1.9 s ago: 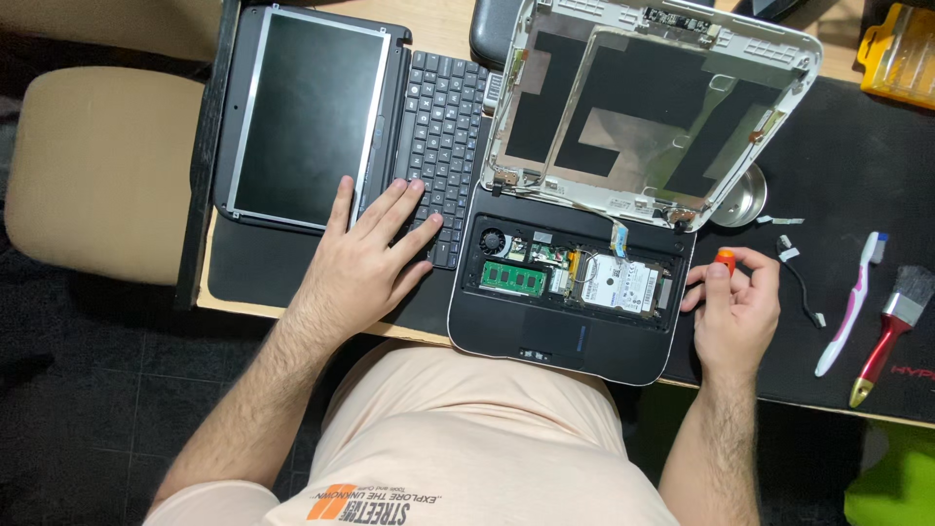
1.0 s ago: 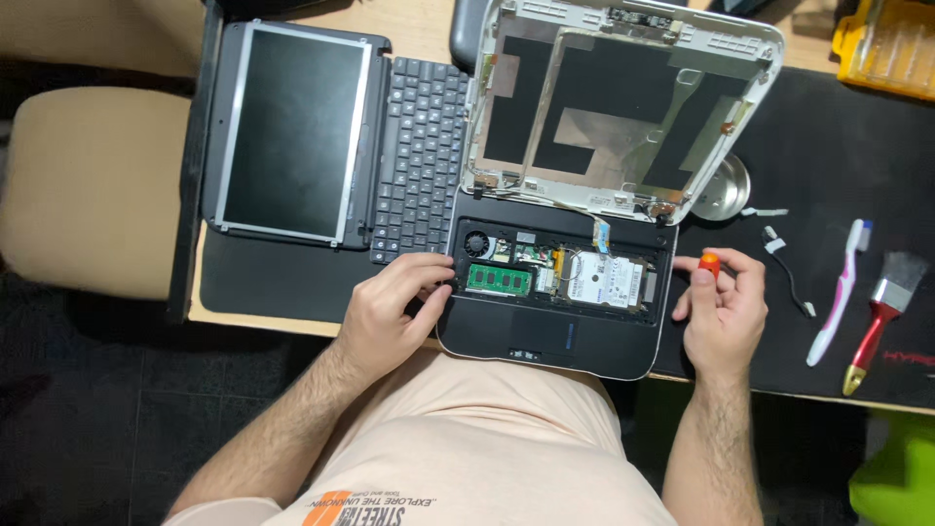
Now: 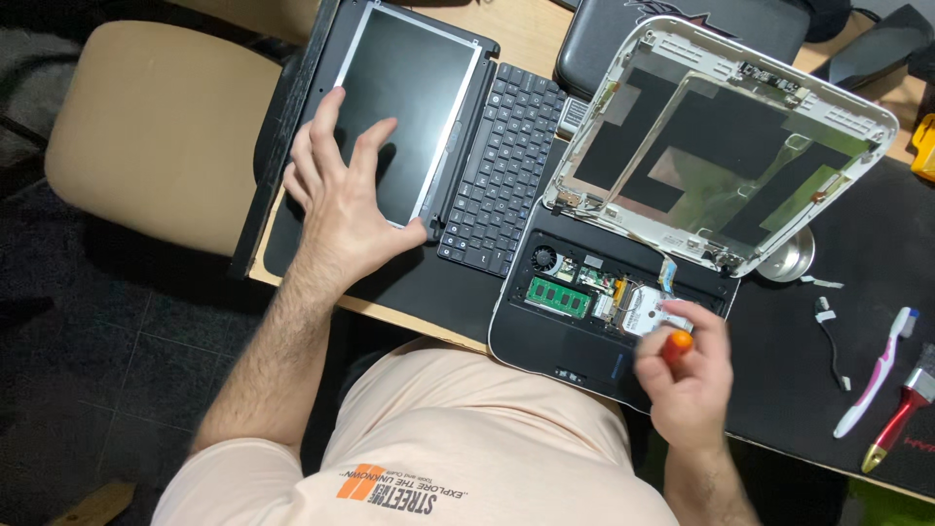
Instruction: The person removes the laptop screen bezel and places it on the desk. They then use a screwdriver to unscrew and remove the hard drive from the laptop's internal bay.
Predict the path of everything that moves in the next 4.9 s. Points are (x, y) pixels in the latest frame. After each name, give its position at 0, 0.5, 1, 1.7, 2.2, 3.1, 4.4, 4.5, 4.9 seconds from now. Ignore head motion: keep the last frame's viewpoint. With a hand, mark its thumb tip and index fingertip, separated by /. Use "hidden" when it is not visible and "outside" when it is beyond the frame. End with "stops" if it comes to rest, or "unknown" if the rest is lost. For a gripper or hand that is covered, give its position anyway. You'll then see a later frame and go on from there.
silver-framed LCD panel: (403, 117) (398, 112) (402, 113) (429, 108) (528, 155) (676, 301) outside outside outside
orange-handled screwdriver: (675, 348) (485, 203) (472, 173) (511, 170) (606, 268) (784, 420) (902, 456) (898, 453) (909, 455)
left hand: (415, 225)/(395, 132) (416, 216)/(381, 118) (411, 217)/(379, 118) (353, 206)/(274, 155) (420, 281)/(427, 258) (542, 308)/(566, 288) (916, 250)/(918, 256) (923, 252)/(925, 258) outside/(908, 226)
right hand: (644, 350)/(666, 311) (441, 220)/(451, 213) (435, 187)/(444, 176) (463, 174)/(492, 177) (538, 257)/(586, 265) (746, 383)/(769, 413) (878, 421)/(887, 443) (870, 415)/(883, 440) (882, 420)/(899, 447)

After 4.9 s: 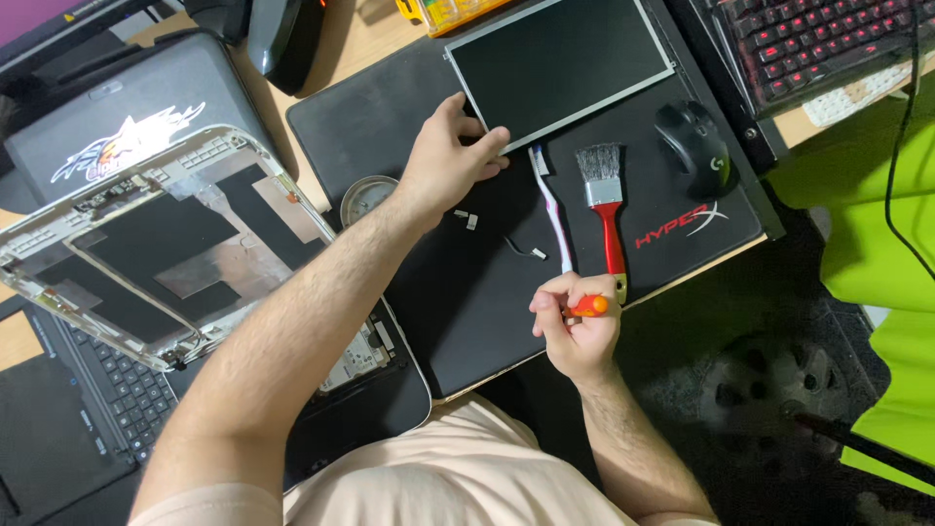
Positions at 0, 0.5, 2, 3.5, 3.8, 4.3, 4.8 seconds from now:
silver-framed LCD panel: (560, 64) (530, 63) stops
orange-handled screwdriver: (584, 307) (580, 313) (500, 292) (453, 282) (428, 299) (186, 375) (158, 381)
left hand: (505, 129)/(470, 95) (481, 215)/(450, 148) (221, 454)/(214, 448) (199, 448)/(194, 446) (199, 450)/(192, 447) (195, 448)/(189, 440) (196, 448)/(189, 434)
right hand: (545, 296)/(575, 305) (546, 291)/(565, 307) (455, 287)/(482, 300) (432, 281)/(435, 288) (402, 296)/(414, 306) (188, 401)/(150, 369) (166, 393)/(119, 385)

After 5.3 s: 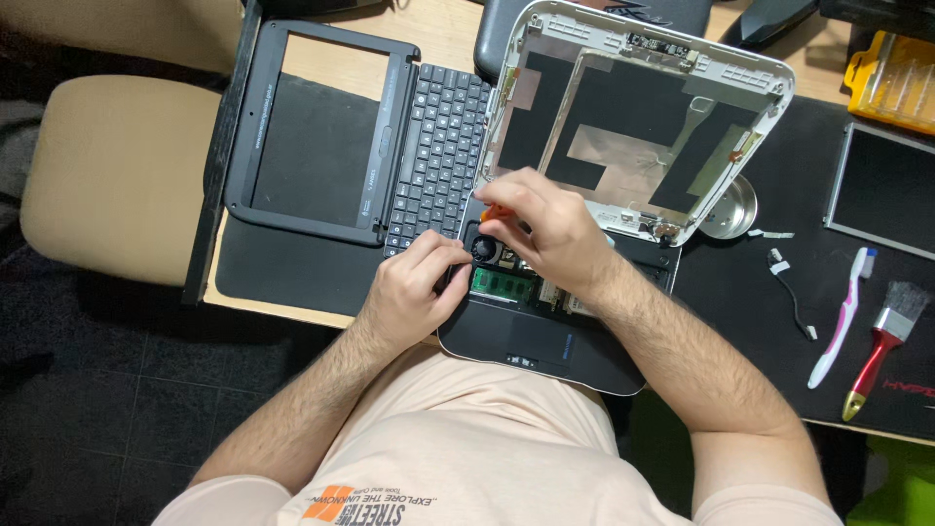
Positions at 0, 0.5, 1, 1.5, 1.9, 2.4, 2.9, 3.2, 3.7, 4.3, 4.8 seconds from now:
orange-handled screwdriver: (495, 213) (490, 206) (498, 204) (499, 213) (503, 212) (500, 206) (520, 197) (507, 209) (497, 220) (502, 215) (510, 211)
right hand: (479, 223)/(478, 195) (496, 206)/(481, 191) (517, 188)/(488, 191) (513, 200)/(479, 186) (516, 203)/(492, 178) (510, 194)/(486, 193) (553, 169)/(508, 171) (528, 189)/(491, 195) (513, 207)/(482, 215) (518, 200)/(487, 208) (535, 193)/(501, 198)

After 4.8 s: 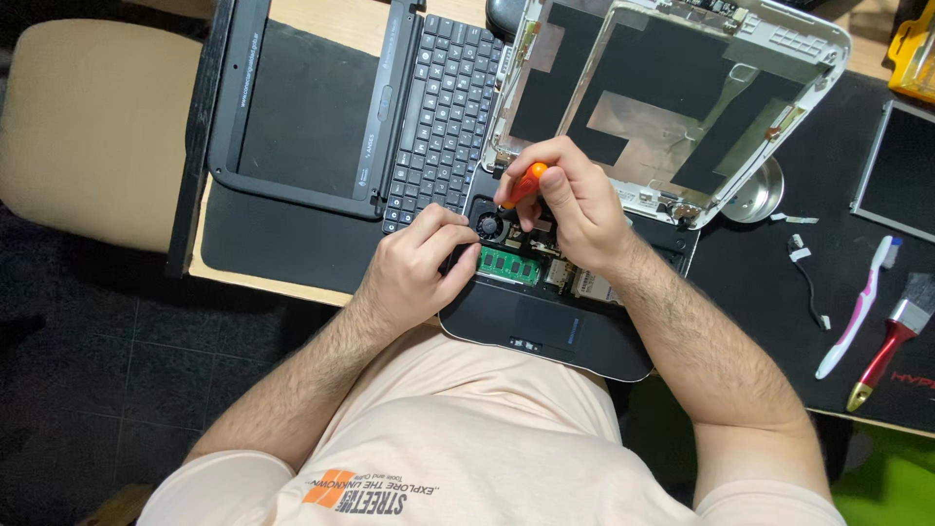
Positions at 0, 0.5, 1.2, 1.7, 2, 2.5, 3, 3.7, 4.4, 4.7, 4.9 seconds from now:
orange-handled screwdriver: (522, 187) (546, 181) (538, 196) (537, 191) (535, 192) (526, 189) (534, 196) (544, 203) (530, 200) (542, 196) (565, 182)
left hand: (476, 242)/(477, 240) (491, 259)/(488, 232) (483, 257)/(482, 230) (480, 261)/(483, 239) (480, 260)/(481, 240) (479, 261)/(487, 239) (480, 264)/(487, 241) (480, 264)/(488, 239) (464, 261)/(456, 243) (452, 252)/(452, 242) (447, 245)/(458, 241)
right hand: (551, 168)/(511, 172) (579, 160)/(532, 161) (554, 200)/(527, 200) (549, 192)/(525, 198) (545, 196)/(524, 199) (534, 195)/(511, 198) (541, 205)/(518, 205) (560, 212)/(534, 210) (543, 211)/(521, 206) (556, 207)/(531, 203) (576, 192)/(556, 177)

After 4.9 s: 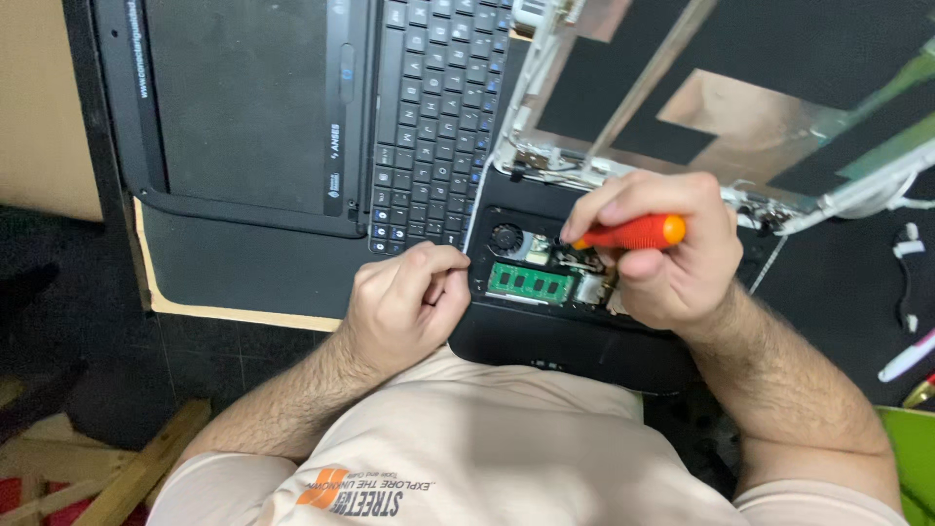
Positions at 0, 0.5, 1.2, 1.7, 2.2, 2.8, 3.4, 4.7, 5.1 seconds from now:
orange-handled screwdriver: (625, 234) outside (828, 279) (834, 293) (829, 289) (834, 286) (838, 286) (820, 260) (832, 273)
left hand: (454, 261)/(468, 262) (465, 253)/(474, 216) (458, 257)/(472, 223) (460, 257)/(472, 227) (462, 257)/(473, 228) stops
right hand: (644, 268)/(609, 211) outside (808, 265)/(807, 261) (897, 339)/(797, 271) (873, 300)/(828, 276) (871, 306)/(835, 258) (867, 324)/(848, 255) (892, 261)/(807, 204) (934, 291)/(820, 203)

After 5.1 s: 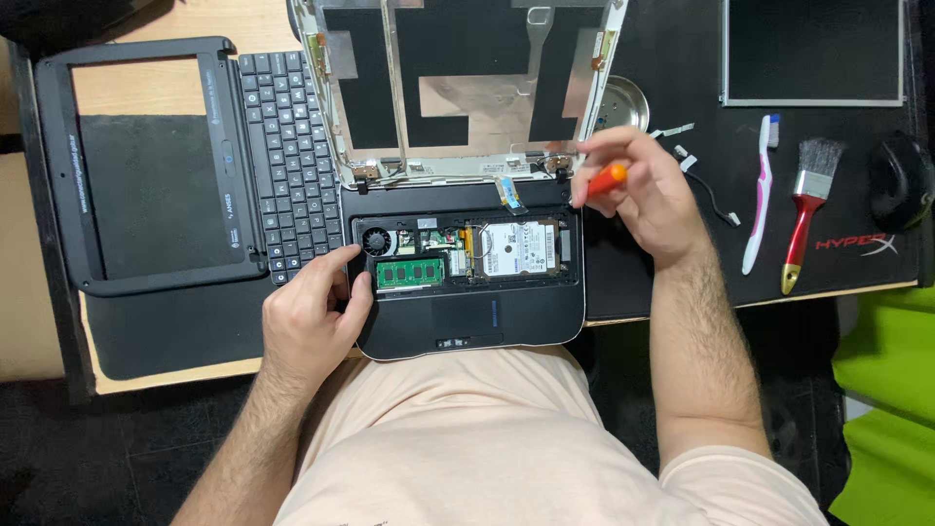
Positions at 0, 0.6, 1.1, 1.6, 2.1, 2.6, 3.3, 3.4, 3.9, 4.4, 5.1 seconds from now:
orange-handled screwdriver: (602, 181) (627, 166) (703, 107) (711, 107) (687, 120) (709, 154) (447, 203) (448, 208) (444, 221) (445, 228) (448, 217)
small round metal dish: (617, 111) (617, 111) (617, 111) (617, 115) (621, 134) (632, 164) (614, 166) stops
right hand: (645, 159)/(580, 143) (686, 131)/(622, 147) (674, 101)/(671, 102) (694, 104)/(685, 109) (670, 126)/(663, 129) (691, 159)/(686, 174) (439, 219)/(432, 156) (437, 219)/(430, 177) (432, 228)/(429, 212) (430, 238)/(422, 219) (444, 235)/(437, 201)

